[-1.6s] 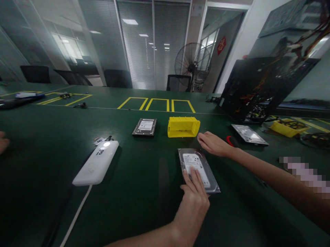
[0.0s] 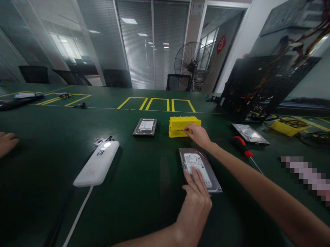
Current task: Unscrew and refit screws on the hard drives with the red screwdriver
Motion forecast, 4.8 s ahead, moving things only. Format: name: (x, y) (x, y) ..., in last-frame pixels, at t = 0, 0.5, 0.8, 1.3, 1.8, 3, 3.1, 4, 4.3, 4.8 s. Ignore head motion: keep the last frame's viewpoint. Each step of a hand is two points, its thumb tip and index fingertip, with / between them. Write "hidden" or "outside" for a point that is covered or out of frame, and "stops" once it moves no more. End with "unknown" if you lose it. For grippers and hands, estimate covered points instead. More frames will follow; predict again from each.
red and black screwdriver: (247, 153) (247, 153) (247, 153) (247, 153) (247, 153) (245, 151) (242, 150) (222, 140) (215, 153) (208, 154)
left hand: (203, 191)/(200, 172) (203, 192)/(201, 173) (202, 192)/(200, 173) (202, 192)/(200, 173) (202, 191)/(201, 173) (204, 188)/(201, 170) (201, 187)/(200, 170) (248, 245)/(230, 199) stops
right hand: (186, 133)/(184, 132) (179, 150)/(179, 149) (180, 148)/(180, 149) (181, 130)/(179, 128) (203, 145)/(201, 146) (227, 151)/(229, 142) (232, 150)/(239, 139) (227, 119)/(220, 134) (219, 140)/(213, 161) (205, 145)/(205, 160)

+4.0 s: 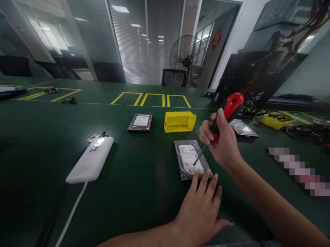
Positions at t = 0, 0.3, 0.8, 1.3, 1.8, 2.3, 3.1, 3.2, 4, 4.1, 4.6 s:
red and black screwdriver: (216, 130) (209, 142) (202, 143) (202, 144) (204, 145) (203, 145) (238, 134) (240, 131) (217, 149) stops
left hand: (237, 225)/(222, 187) (236, 223)/(222, 187) (237, 225)/(222, 187) (235, 223)/(222, 186) (235, 223)/(223, 187) (236, 224)/(222, 188) (235, 224)/(222, 188) (235, 223)/(223, 188) (232, 220)/(225, 191) unknown
right hand: (221, 110)/(214, 126) (213, 130)/(207, 151) (200, 136)/(199, 151) (198, 139)/(196, 140) (203, 137)/(198, 135) (215, 128)/(199, 132) (267, 111)/(237, 118) (251, 111)/(237, 111) (190, 175)/(184, 174) (189, 176)/(183, 175) (186, 158)/(184, 159)

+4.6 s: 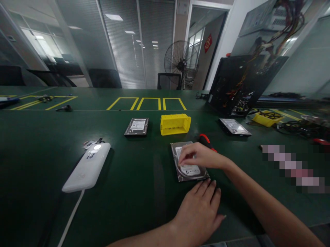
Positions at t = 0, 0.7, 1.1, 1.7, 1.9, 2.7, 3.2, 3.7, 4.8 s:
right hand: (182, 159)/(181, 160) (173, 128)/(173, 128) (179, 150)/(178, 150) (175, 156)/(174, 157) (175, 156)/(174, 157) (172, 157)/(173, 158) (174, 157)/(173, 157) stops

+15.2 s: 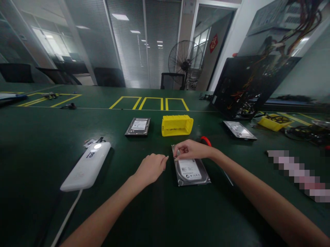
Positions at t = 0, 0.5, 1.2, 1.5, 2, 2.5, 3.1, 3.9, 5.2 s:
red and black screwdriver: (208, 143) (208, 143) (208, 143) (208, 143) (208, 143) (208, 143) (208, 143) (224, 128) (222, 129)
left hand: (168, 157)/(164, 170) (169, 158)/(164, 169) (169, 158)/(165, 166) (169, 158)/(165, 167) (169, 159)/(165, 165) (169, 159)/(165, 164) (172, 162)/(167, 167) (181, 168)/(175, 175) (187, 180)/(173, 176)
right hand: (178, 160)/(175, 158) (178, 159)/(175, 158) (178, 158)/(174, 160) (178, 159)/(175, 159) (177, 160)/(175, 159) (177, 146)/(174, 147) (179, 134)/(178, 131) (220, 121)/(220, 119) (223, 117)/(223, 120)

